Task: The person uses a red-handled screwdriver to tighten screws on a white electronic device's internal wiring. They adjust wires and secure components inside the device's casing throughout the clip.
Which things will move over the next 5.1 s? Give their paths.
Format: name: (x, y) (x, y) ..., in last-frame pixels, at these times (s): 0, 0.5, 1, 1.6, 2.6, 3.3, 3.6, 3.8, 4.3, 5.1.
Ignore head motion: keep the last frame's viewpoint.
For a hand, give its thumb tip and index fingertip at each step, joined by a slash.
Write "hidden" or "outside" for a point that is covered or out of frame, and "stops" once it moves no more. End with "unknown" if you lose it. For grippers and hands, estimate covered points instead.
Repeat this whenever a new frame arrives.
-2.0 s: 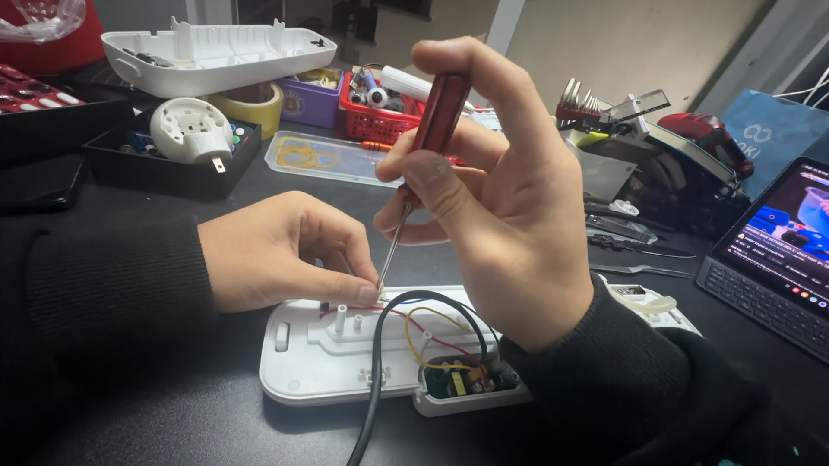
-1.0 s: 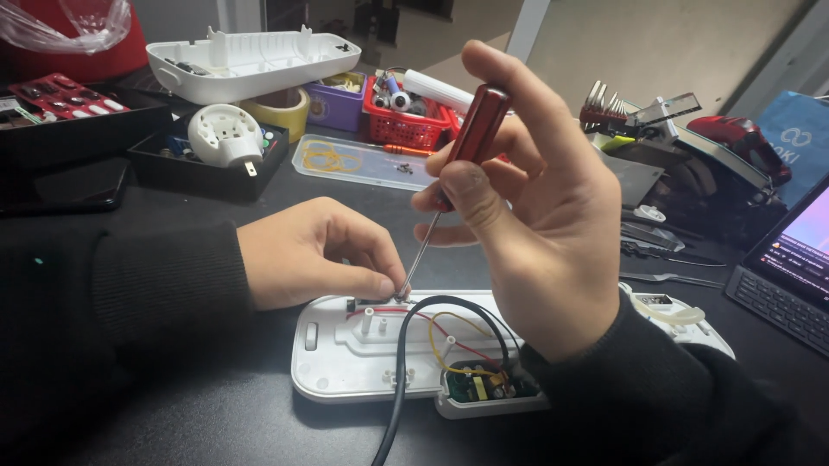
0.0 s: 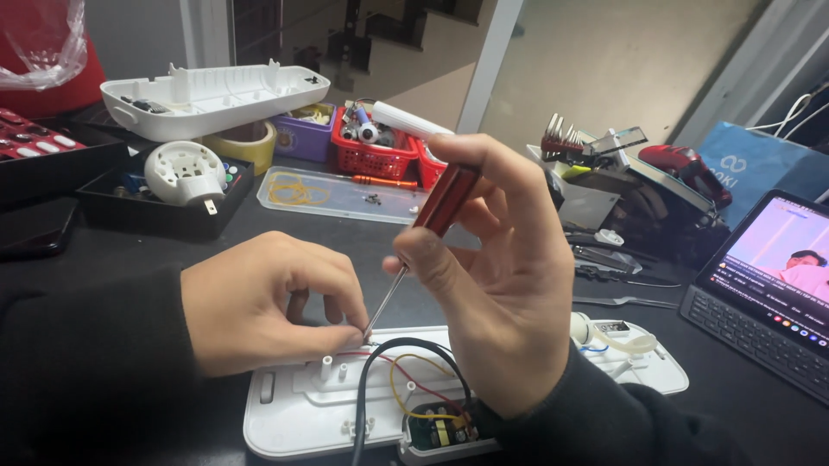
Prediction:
red-handled screwdriver: (431, 223) (423, 223) (443, 227) (441, 232) (446, 238) (435, 227) (433, 227) (433, 227) (440, 230) (450, 241)
right hand: (398, 235)/(439, 151) (410, 239)/(445, 125) (448, 235)/(457, 140) (409, 240)/(448, 158) (453, 257)/(457, 152) (406, 242)/(462, 123) (407, 240)/(461, 124) (407, 242)/(458, 123) (431, 241)/(460, 126) (453, 257)/(460, 162)

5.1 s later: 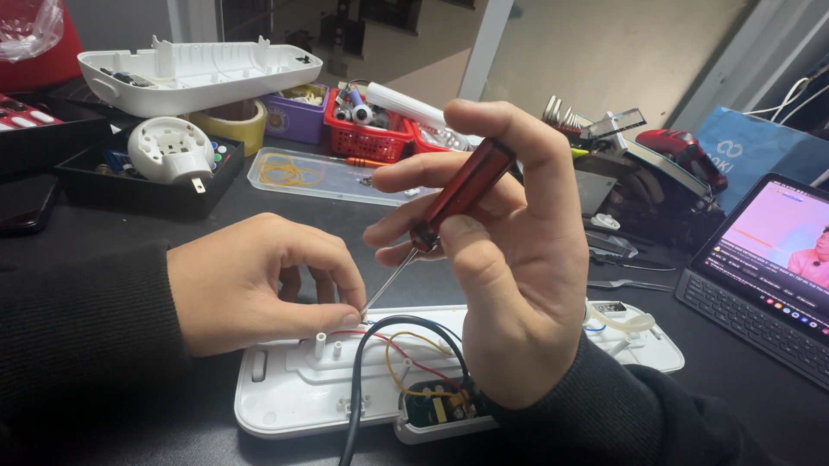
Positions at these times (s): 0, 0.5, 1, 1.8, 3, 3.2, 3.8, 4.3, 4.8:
red-handled screwdriver: (448, 206) (432, 198) (439, 198) (435, 199) (432, 206) (428, 203) (425, 196) (425, 192) (431, 196)
right hand: (451, 222)/(459, 123) (401, 205)/(464, 79) (445, 205)/(464, 98) (405, 206)/(460, 95) (394, 218)/(453, 115) (391, 217)/(455, 96) (406, 206)/(461, 75) (412, 202)/(468, 71) (428, 205)/(470, 75)

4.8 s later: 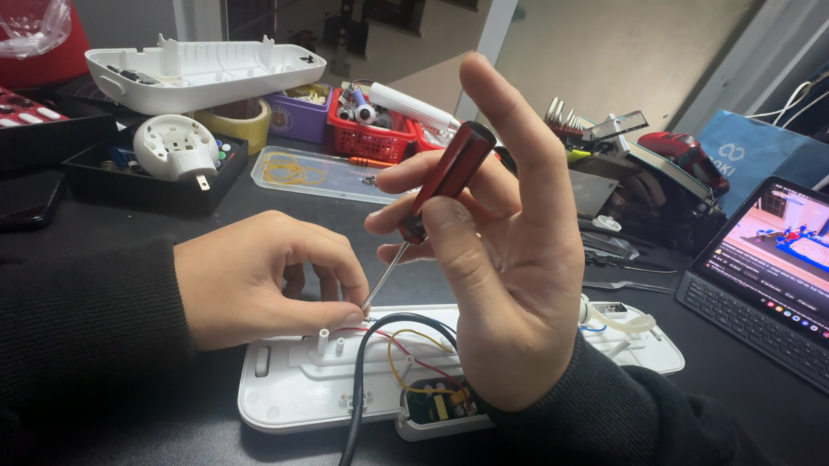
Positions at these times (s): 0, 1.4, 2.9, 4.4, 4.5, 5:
right hand: (435, 202)/(478, 74) (450, 201)/(472, 95) (450, 204)/(479, 81) (387, 216)/(458, 100) (390, 215)/(457, 96) (392, 214)/(454, 94)

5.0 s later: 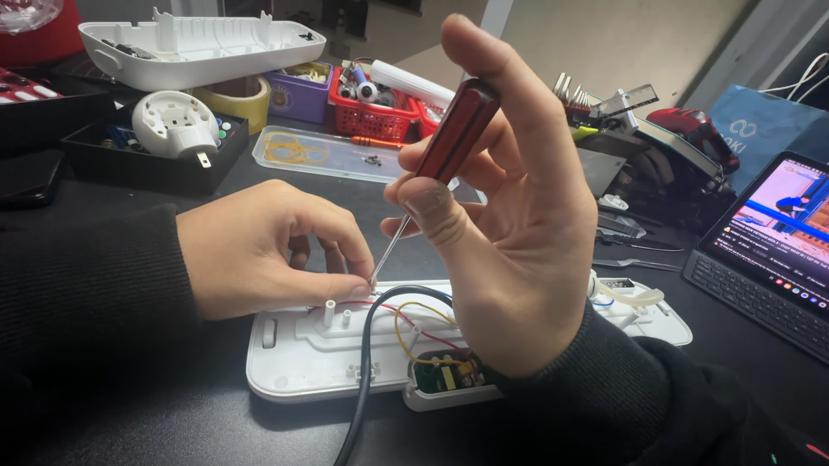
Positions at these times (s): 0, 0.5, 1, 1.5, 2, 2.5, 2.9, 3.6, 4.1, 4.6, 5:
red-handled screwdriver: (439, 163) (432, 157) (433, 159) (435, 153) (444, 152) (461, 149) (461, 153) (452, 161) (423, 172) (422, 170) (410, 160)
left hand: (369, 292)/(364, 299) (370, 290)/(364, 297) (371, 294)/(360, 294) (375, 290)/(364, 293) (372, 285)/(354, 294) (370, 270)/(352, 281) (369, 268)/(343, 280) (350, 223)/(320, 243) (324, 257)/(314, 253) (314, 248)/(329, 254) (272, 212)/(304, 231)
right hand: (400, 174)/(463, 46) (410, 169)/(470, 29) (410, 169)/(467, 34) (421, 162)/(481, 23) (434, 160)/(492, 26) (451, 154)/(530, 23) (444, 162)/(521, 33) (433, 166)/(509, 45) (406, 185)/(457, 64) (399, 183)/(454, 61) (393, 170)/(445, 55)

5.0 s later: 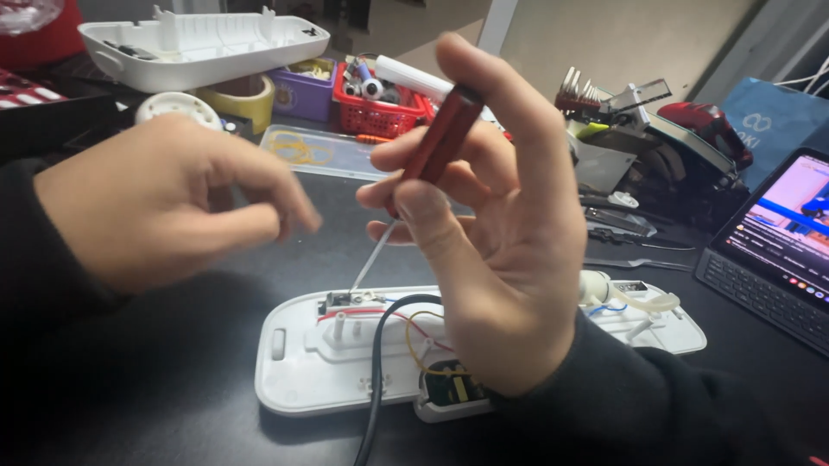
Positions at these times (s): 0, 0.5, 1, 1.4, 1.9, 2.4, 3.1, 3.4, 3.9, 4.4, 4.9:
red-handled screwdriver: (424, 168) (376, 143) (372, 141) (368, 163) (408, 143) (381, 161) (385, 163) (385, 164) (384, 163) (409, 162) (408, 160)
left hand: (279, 216)/(311, 235) (298, 253)/(310, 258) (328, 292)/(302, 296) (325, 211)/(316, 242) (340, 264)/(340, 278) (334, 250)/(348, 257) (298, 235)/(323, 263) (328, 288)/(334, 297) (345, 287)/(337, 300) (344, 292)/(336, 306) (346, 302)/(336, 309)
right hand: (406, 180)/(459, 59) (344, 150)/(382, 41) (345, 144)/(382, 34) (341, 181)/(384, 48) (382, 148)/(445, 33) (350, 173)/(402, 52) (351, 175)/(405, 55) (347, 181)/(401, 64) (347, 180)/(402, 68) (368, 176)/(440, 54) (366, 178)/(437, 54)

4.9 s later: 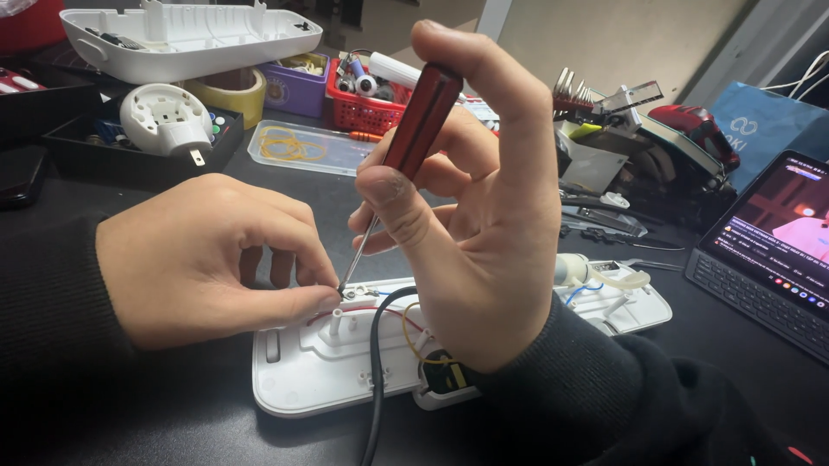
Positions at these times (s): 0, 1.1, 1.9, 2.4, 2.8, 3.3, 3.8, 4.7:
left hand: (337, 304)/(326, 311) (330, 314)/(329, 310) (336, 311)/(326, 311) (362, 299)/(356, 308) stops
right hand: (360, 174)/(436, 45) (359, 162)/(445, 43) (339, 177)/(445, 48) (344, 171)/(414, 45) (345, 166)/(413, 44) (351, 166)/(413, 44) (352, 165)/(414, 41) (360, 177)/(425, 59)

